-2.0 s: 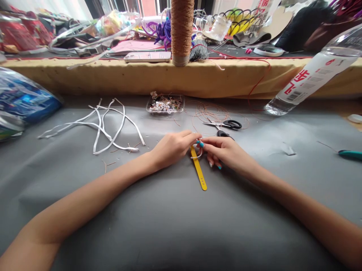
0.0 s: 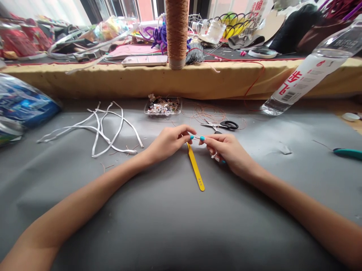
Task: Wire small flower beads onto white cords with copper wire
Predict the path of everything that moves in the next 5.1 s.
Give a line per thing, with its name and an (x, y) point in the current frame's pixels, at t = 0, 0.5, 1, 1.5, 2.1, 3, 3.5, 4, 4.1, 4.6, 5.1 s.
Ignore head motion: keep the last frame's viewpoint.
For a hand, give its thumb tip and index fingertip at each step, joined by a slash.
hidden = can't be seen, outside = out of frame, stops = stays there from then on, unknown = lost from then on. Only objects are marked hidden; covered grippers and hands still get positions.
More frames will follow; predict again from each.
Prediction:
white cord with flower bead: (197, 139) (204, 142) (201, 135) (196, 137) (197, 137) (201, 141) (200, 144) (198, 145) (199, 145) (205, 139) (202, 142)
left hand: (190, 137)/(195, 135) (194, 147)/(199, 141) (197, 136)/(197, 137) (191, 133)/(193, 133) (194, 136)/(195, 132) (195, 141)/(198, 141) (198, 142)/(199, 141) (197, 141)/(199, 141) (198, 141)/(200, 142) (192, 145)/(198, 141) (190, 144)/(197, 145)
right hand: (202, 138)/(201, 147) (203, 140)/(204, 147) (205, 135)/(203, 144) (202, 136)/(198, 144) (202, 135)/(198, 142) (203, 135)/(202, 142) (201, 136)/(204, 136) (201, 140)/(201, 139) (201, 138)/(203, 140) (208, 131)/(212, 133) (208, 128)/(213, 132)

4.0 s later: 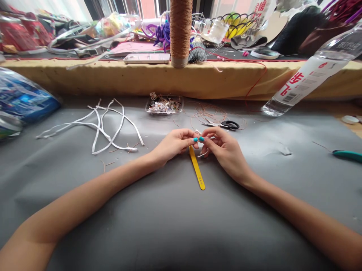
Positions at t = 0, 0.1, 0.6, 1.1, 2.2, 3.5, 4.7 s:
white cord with flower bead: (200, 144) (200, 144) (206, 138) (203, 141) (198, 141) (199, 139) (197, 142)
left hand: (199, 140)/(200, 140) (199, 140)/(201, 141) (193, 144)/(200, 140) (192, 142)/(198, 144) (183, 135)/(188, 138) (196, 135)/(197, 134) (192, 144)/(197, 144)
right hand: (202, 138)/(202, 138) (203, 137)/(204, 139) (210, 130)/(213, 133) (210, 127)/(215, 131) (205, 135)/(210, 137) (201, 140)/(196, 143) (203, 144)/(195, 146)

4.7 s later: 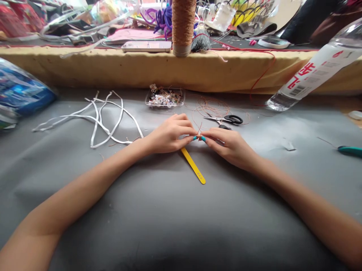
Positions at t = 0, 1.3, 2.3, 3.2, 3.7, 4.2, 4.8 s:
white cord with flower bead: (199, 136) (203, 136) (201, 134) (199, 139) (189, 126) (180, 120) (174, 117)
black-handled scissors: (225, 122) (225, 122) (225, 122) (225, 122) (225, 122) (224, 125) (234, 126)
left hand: (194, 138)/(199, 138) (202, 139)/(199, 142) (199, 122)/(186, 135) (200, 118)/(187, 134) (191, 105)/(181, 122) (176, 115)/(171, 117) (170, 118)/(169, 111)
right hand: (205, 139)/(197, 140) (208, 132)/(198, 133) (211, 126)/(215, 137) (202, 135)/(212, 145) (227, 118)/(224, 109) (223, 130)/(223, 122) (234, 126)/(233, 107)

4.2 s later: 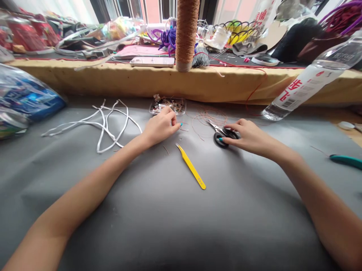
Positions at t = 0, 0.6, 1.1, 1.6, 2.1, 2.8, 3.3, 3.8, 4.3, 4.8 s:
white cord with flower bead: (181, 128) (176, 125) (176, 126) (179, 123) (185, 122) (184, 128) (189, 123) (188, 127) (189, 129) (187, 124)
black-handled scissors: (222, 134) (231, 135) (252, 111) (275, 108) (223, 136) (249, 112) (230, 133) (213, 147) (211, 147) (213, 149)
loose tangle of copper wire: (211, 117) (214, 119) (226, 113) (221, 121) stops
left hand: (177, 123)/(173, 125) (172, 126)/(171, 119) (173, 127)/(172, 127) (176, 122)/(180, 124) (181, 122)/(184, 117) (178, 124)/(180, 128) (182, 115)/(184, 120) (183, 118)/(185, 123) (185, 120)/(186, 126) (181, 114)/(184, 120)
right hand: (221, 137)/(222, 130) (232, 134)/(231, 117) (257, 119)/(254, 104) (262, 106)/(294, 82) (210, 142)/(203, 134) (250, 115)/(243, 98) (220, 135)/(212, 134) (205, 155)/(203, 152) (202, 154)/(204, 153) (202, 156)/(204, 155)

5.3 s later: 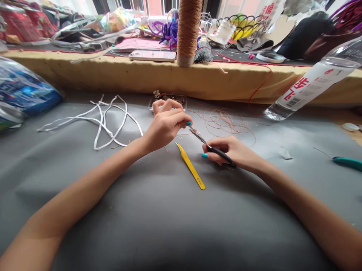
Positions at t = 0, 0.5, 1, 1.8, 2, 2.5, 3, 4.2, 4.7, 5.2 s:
white cord with flower bead: (192, 129) (188, 115) (186, 110) (205, 130) (207, 131) (212, 127) (212, 121) (194, 108) (197, 115) (197, 117)
yellow tweezers: (191, 166) (191, 166) (191, 166) (191, 166) (191, 166) (191, 166) (191, 166) (210, 140) (207, 143) (205, 142)
black-handled scissors: (213, 149) (221, 139) (232, 135) (252, 127) stops
left hand: (188, 118)/(189, 124) (180, 111)/(185, 112) (182, 117)/(189, 113) (196, 136)/(191, 139) (196, 135)/(191, 142) (198, 137)/(197, 144) (197, 128)/(201, 131) (193, 120)/(187, 123) (195, 124)/(192, 130) (196, 127)/(191, 132)
right hand: (203, 156)/(209, 157) (208, 142)/(210, 136) (229, 124)/(226, 123) (223, 120)/(225, 134) (223, 121)/(229, 134) (228, 120)/(229, 127) (232, 115)/(228, 122) (207, 145)/(202, 138) (205, 150)/(198, 137) (210, 146)/(198, 135)

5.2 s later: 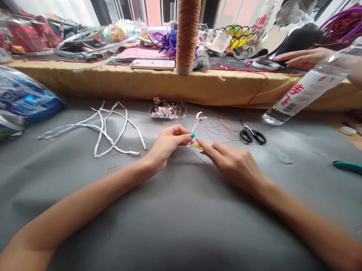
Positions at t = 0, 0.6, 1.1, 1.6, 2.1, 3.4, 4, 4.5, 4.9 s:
white cord with flower bead: (196, 124) (198, 129) (203, 130) (211, 127) (209, 128) (199, 120) (201, 146) stops
yellow tweezers: (205, 149) (213, 151) (205, 153) (209, 152) (206, 150) (226, 135) (227, 131) (213, 150) (215, 149)
left hand: (195, 134)/(191, 139) (199, 139)/(195, 142) (202, 141)/(198, 142) (205, 147)/(201, 144) (201, 142)/(194, 145) (192, 131)/(186, 136) (188, 136)/(198, 135) (193, 141)/(196, 144) (195, 142)/(192, 144)
right hand: (210, 152)/(198, 141) (216, 150)/(206, 150) (209, 152)/(201, 157) (206, 151)/(207, 163) (202, 154)/(202, 150) (221, 132)/(221, 136) (221, 131)/(222, 133) (202, 156)/(197, 147) (204, 152)/(200, 147)

